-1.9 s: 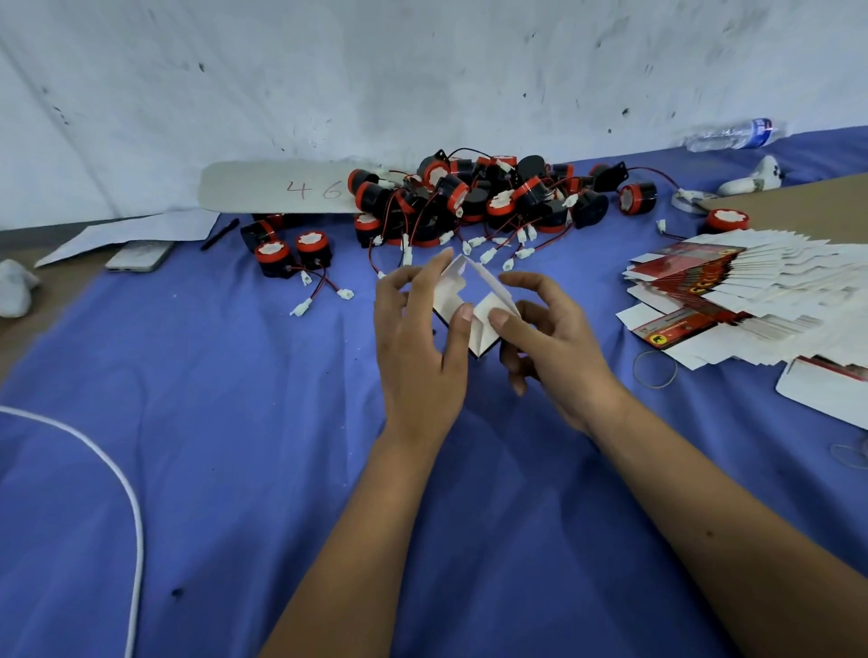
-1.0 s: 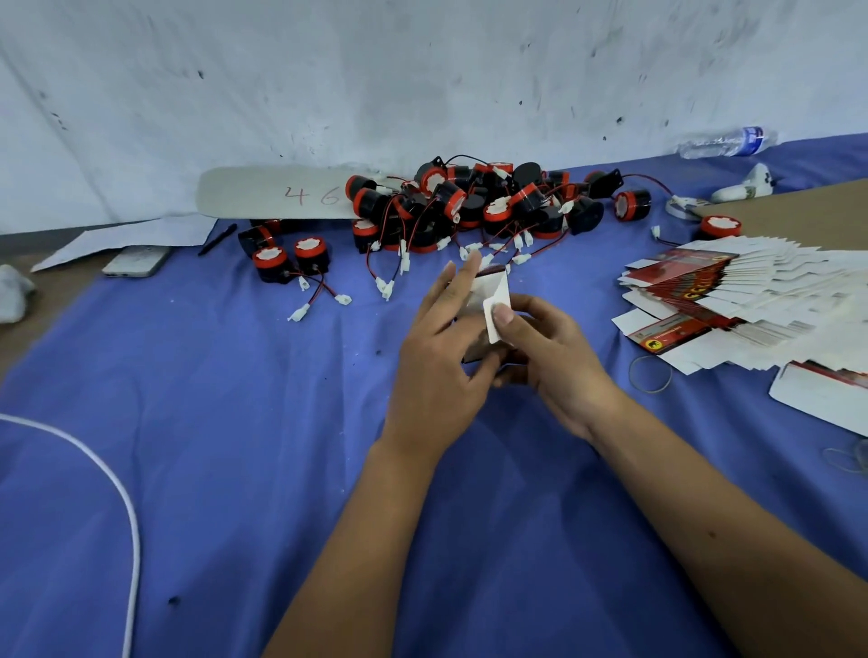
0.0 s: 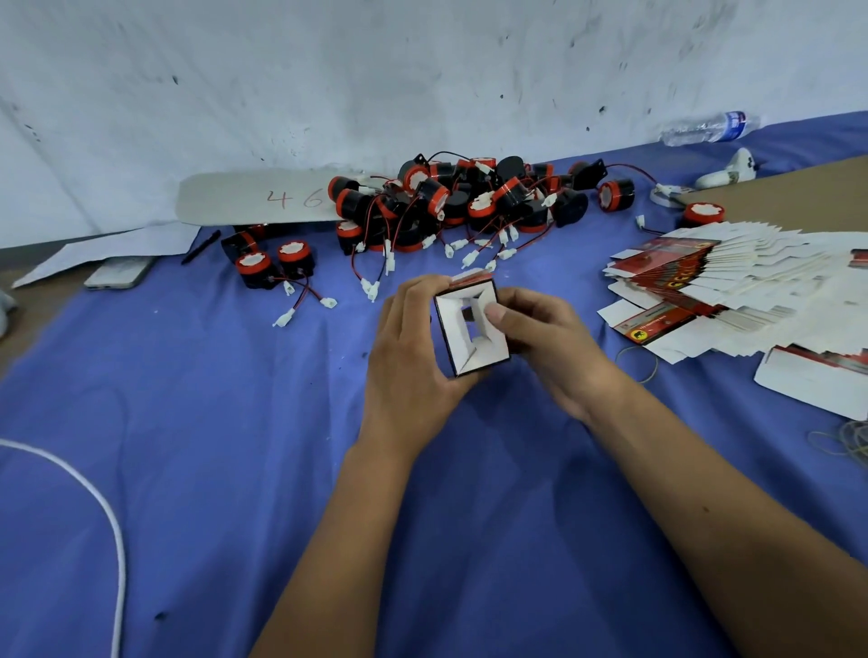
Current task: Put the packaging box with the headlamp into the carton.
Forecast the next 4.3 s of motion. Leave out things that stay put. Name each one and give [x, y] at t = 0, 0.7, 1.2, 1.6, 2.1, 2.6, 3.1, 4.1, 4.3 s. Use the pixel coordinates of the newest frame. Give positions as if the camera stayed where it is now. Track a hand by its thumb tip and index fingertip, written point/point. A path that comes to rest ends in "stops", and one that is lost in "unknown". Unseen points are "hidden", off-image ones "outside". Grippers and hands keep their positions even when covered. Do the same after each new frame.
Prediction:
red and white packaging box: [471, 324] [474, 323] [428, 321] [362, 318] [347, 317] [384, 319] [393, 323] [413, 332] [421, 333]
red and black wired headlamp: [431, 197] [431, 197] [431, 197] [431, 197] [428, 263] [450, 323] [405, 259] [411, 341] [420, 339]
left hand: [496, 352]/[452, 284] [482, 371]/[459, 302] [394, 312]/[397, 318] [321, 314]/[314, 304] [300, 315]/[299, 308] [352, 309]/[343, 303] [362, 333]/[352, 290] [396, 332]/[390, 316] [404, 329]/[395, 317]
right hand: [484, 313]/[471, 308] [473, 345]/[474, 321] [482, 301]/[456, 304] [403, 290]/[390, 240] [440, 284]/[474, 319] [435, 298]/[479, 344] [398, 288]/[409, 229] [428, 316]/[431, 299] [480, 293]/[499, 296]

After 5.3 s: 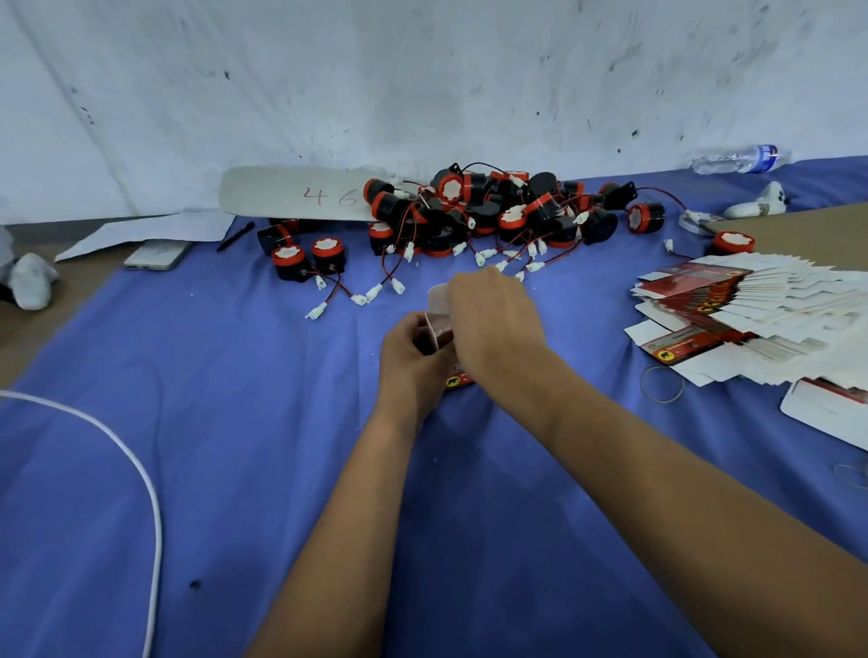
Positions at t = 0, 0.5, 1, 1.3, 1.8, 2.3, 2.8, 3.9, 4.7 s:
red and white packaging box: [446, 339] [446, 330] [457, 336] [461, 335] [464, 341] [467, 340] [469, 337] [501, 342] [486, 364]
left hand: [461, 343]/[454, 331] [458, 342]/[449, 326] [455, 351]/[449, 327] [456, 355]/[454, 327] [467, 347]/[464, 324] [477, 368]/[470, 328] [463, 367]/[475, 334] [478, 323]/[478, 341] [446, 335]/[474, 338]
right hand: [475, 316]/[464, 317] [470, 328]/[457, 326] [443, 325]/[440, 330] [453, 330]/[452, 345] [457, 323]/[463, 328] [458, 334]/[448, 336] [468, 342]/[462, 351] [516, 292]/[520, 323] [500, 373]/[490, 343]

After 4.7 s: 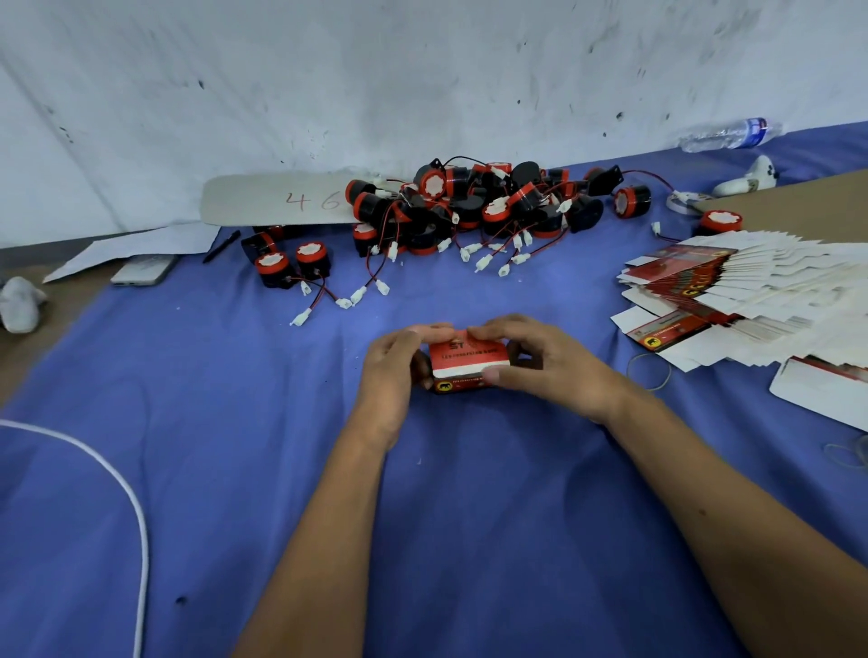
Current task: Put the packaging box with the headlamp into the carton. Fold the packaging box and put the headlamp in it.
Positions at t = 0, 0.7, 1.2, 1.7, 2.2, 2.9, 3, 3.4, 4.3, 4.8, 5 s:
red and white packaging box: [468, 362] [469, 358] [461, 360] [468, 361] [467, 354] [471, 356] [479, 360] outside hidden hidden hidden
left hand: [426, 335]/[455, 336] [467, 384]/[455, 343] [466, 389]/[455, 324] [448, 357]/[455, 345] [452, 363]/[451, 351] [455, 371]/[453, 365] [462, 376]/[467, 367] outside outside [744, 262]/[735, 229] [625, 273]/[613, 275]
right hand: [483, 370]/[472, 340] [474, 377]/[466, 332] [478, 357]/[449, 335] [486, 354]/[482, 349] [489, 354]/[480, 346] [493, 364]/[495, 353] [504, 374]/[508, 366] outside outside outside/[855, 258] [688, 285]/[685, 271]

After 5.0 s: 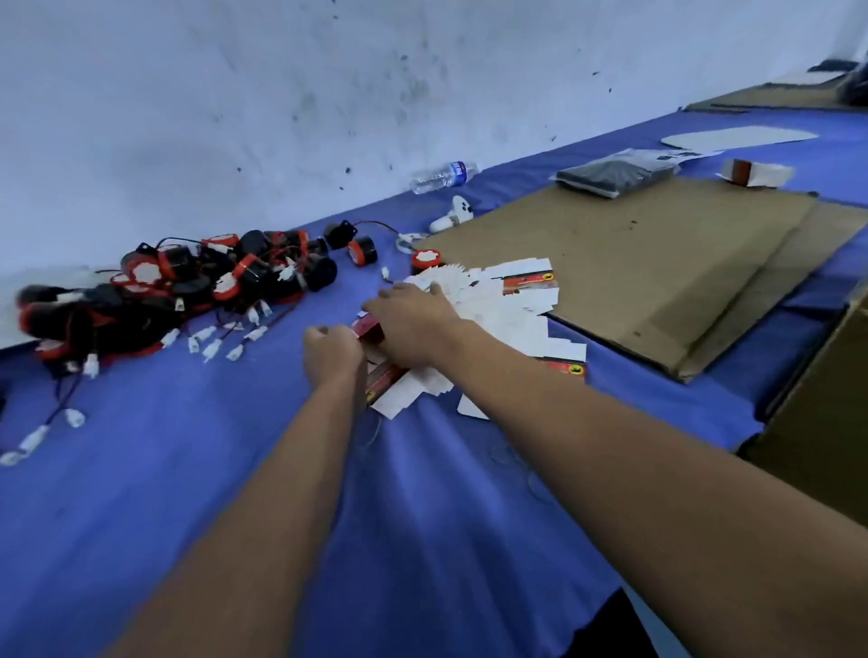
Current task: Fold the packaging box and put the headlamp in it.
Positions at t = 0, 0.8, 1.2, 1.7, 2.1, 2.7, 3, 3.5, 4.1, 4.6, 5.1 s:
red and white packaging box: [370, 328] [213, 381] [147, 521] [122, 515] [136, 502] [151, 466] [170, 479] [141, 484] [137, 484] [82, 501] [106, 486]
left hand: [331, 335]/[331, 335] [103, 410]/[136, 416] [98, 503]/[88, 474] [84, 495]/[81, 467] [53, 471]/[116, 458] [137, 514]/[154, 447] [142, 524]/[166, 465] [109, 490]/[118, 450] [129, 510]/[148, 425] [26, 491]/[57, 432] [104, 467]/[81, 417]
right hand: [378, 336]/[379, 320] [278, 332]/[271, 352] [174, 437]/[179, 393] [102, 590]/[100, 459] [108, 583]/[138, 444] [103, 497]/[174, 395] [160, 448]/[203, 385] [121, 471]/[174, 392] [136, 446]/[163, 390] [98, 487]/[124, 397] [101, 513]/[127, 418]

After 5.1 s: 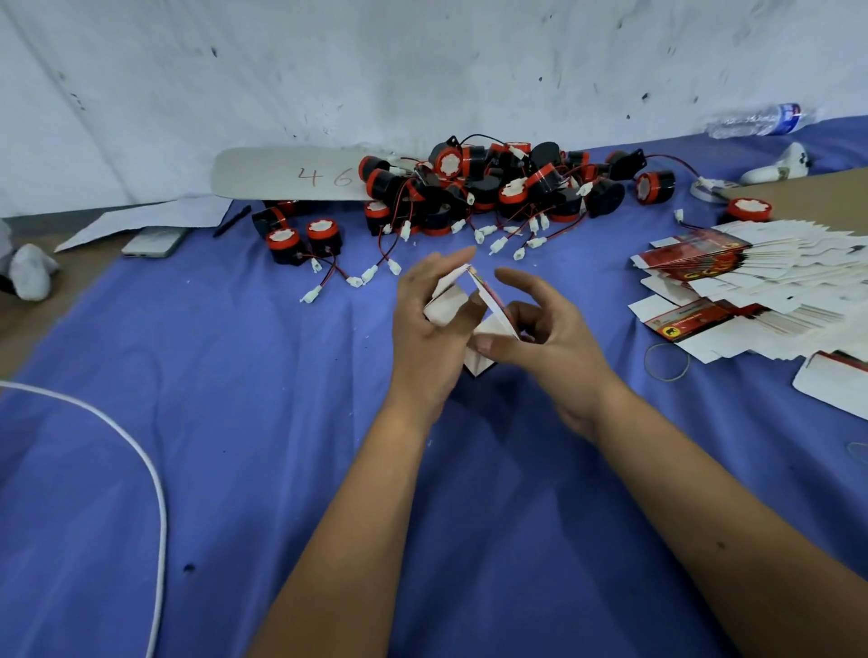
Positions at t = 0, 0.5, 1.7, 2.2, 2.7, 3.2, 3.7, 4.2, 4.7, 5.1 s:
red and white packaging box: [472, 319] [493, 306] [493, 306] [496, 316] [508, 322] [512, 298] [500, 298] [487, 301] [482, 245] [463, 255]
left hand: [476, 303]/[468, 257] [472, 287]/[473, 248] [476, 307]/[500, 267] [519, 354]/[484, 266] [534, 366]/[506, 277] [479, 359]/[477, 287] [511, 322]/[494, 295] [461, 318]/[462, 308] [459, 260]/[462, 241] [438, 276]/[442, 260]
right hand: [476, 337]/[493, 270] [490, 315]/[512, 244] [505, 291]/[502, 279] [503, 305]/[499, 284] [511, 310]/[514, 281] [501, 338]/[513, 308] [516, 350]/[506, 329] [520, 309]/[495, 294] [526, 253]/[508, 215] [533, 267]/[531, 280]

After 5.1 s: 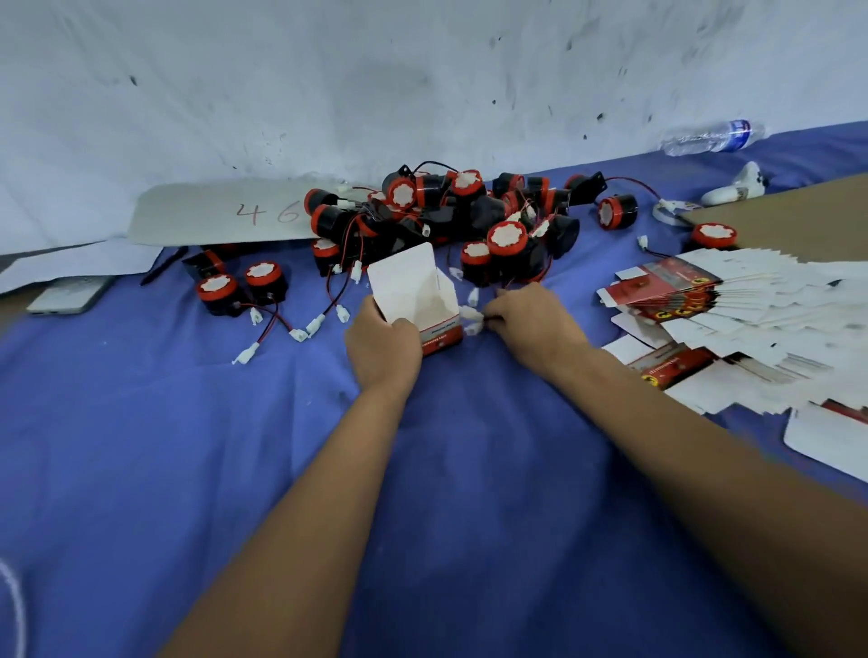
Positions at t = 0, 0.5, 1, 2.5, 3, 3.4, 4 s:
red and white packaging box: [418, 301] [335, 362] [338, 378] [386, 390] [397, 389] [382, 388] [399, 398]
red and black wired headlamp: [477, 262] [389, 428] [405, 438] [382, 399] [397, 392] [380, 396] hidden
red and black wired headlamp: [529, 258] [463, 458] [554, 477] stops
red and black wired headlamp: [507, 247] [417, 378] [417, 378] [417, 378] [417, 378] hidden hidden
left hand: [391, 327]/[394, 309] [313, 410]/[318, 387] [303, 421]/[300, 400] [359, 385]/[379, 399] [387, 387]/[381, 388] [380, 398]/[374, 414] [401, 422]/[402, 394]
right hand: [495, 311]/[495, 323] [503, 329]/[483, 348] [524, 340]/[580, 291] [412, 398]/[402, 414] [442, 384]/[481, 399] [414, 392]/[404, 408] [398, 377]/[407, 362]

